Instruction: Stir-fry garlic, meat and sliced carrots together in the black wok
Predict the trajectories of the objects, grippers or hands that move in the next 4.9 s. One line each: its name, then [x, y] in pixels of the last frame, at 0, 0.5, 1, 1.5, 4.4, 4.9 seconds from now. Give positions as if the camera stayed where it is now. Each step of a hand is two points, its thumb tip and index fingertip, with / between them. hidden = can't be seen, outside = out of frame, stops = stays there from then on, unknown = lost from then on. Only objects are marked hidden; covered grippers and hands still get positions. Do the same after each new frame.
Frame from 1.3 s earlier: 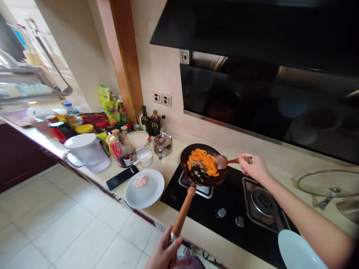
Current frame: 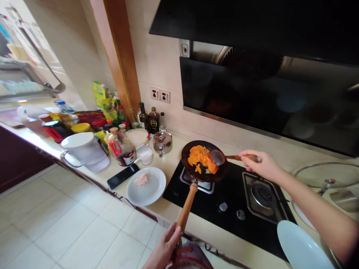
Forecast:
metal spatula with wooden handle: [233, 158] [226, 155] [225, 164] [233, 175] [226, 177] [229, 178]
left hand: [183, 225]/[185, 227] [184, 234]/[182, 227] stops
right hand: [240, 158]/[236, 157] [236, 154]/[234, 153] [238, 166]/[234, 165] [242, 175]/[240, 175] [242, 178]/[238, 178] [240, 181]/[237, 180]

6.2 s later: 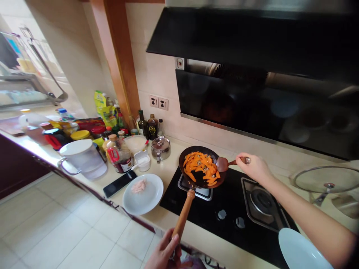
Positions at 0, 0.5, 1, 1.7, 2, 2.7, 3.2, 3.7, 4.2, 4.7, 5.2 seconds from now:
metal spatula with wooden handle: [232, 163] [211, 166] [214, 165] [220, 163] [222, 154] [219, 176] [228, 185] [218, 170] [220, 177] [227, 184] [224, 177]
left hand: [178, 232]/[180, 230] [181, 241]/[179, 230] [182, 242]/[179, 231] [180, 243]/[179, 233] [181, 242]/[181, 233] [180, 241]/[177, 232] [181, 242]/[177, 232] stops
right hand: [236, 160]/[234, 162] [218, 177]/[212, 175] unknown

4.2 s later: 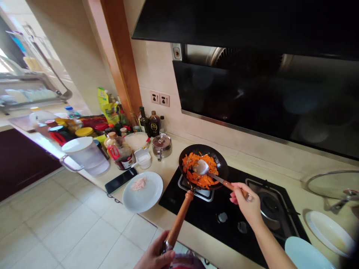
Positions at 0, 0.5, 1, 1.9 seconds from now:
metal spatula with wooden handle: [221, 180] [229, 189] [226, 180] [222, 178]
right hand: [235, 189]/[232, 189] [241, 193]/[239, 193] [237, 190]/[234, 190] [238, 182]/[236, 182]

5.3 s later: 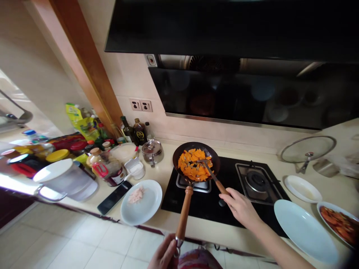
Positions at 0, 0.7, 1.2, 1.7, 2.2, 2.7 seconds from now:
metal spatula with wooden handle: [214, 178] [210, 188] stops
left hand: [175, 240]/[179, 238] [173, 253]/[176, 255] [137, 224]/[143, 224] [92, 220]/[100, 222] [95, 211]/[103, 214] [95, 210]/[103, 214]
right hand: [228, 201]/[219, 197] [200, 244]/[199, 242] unknown

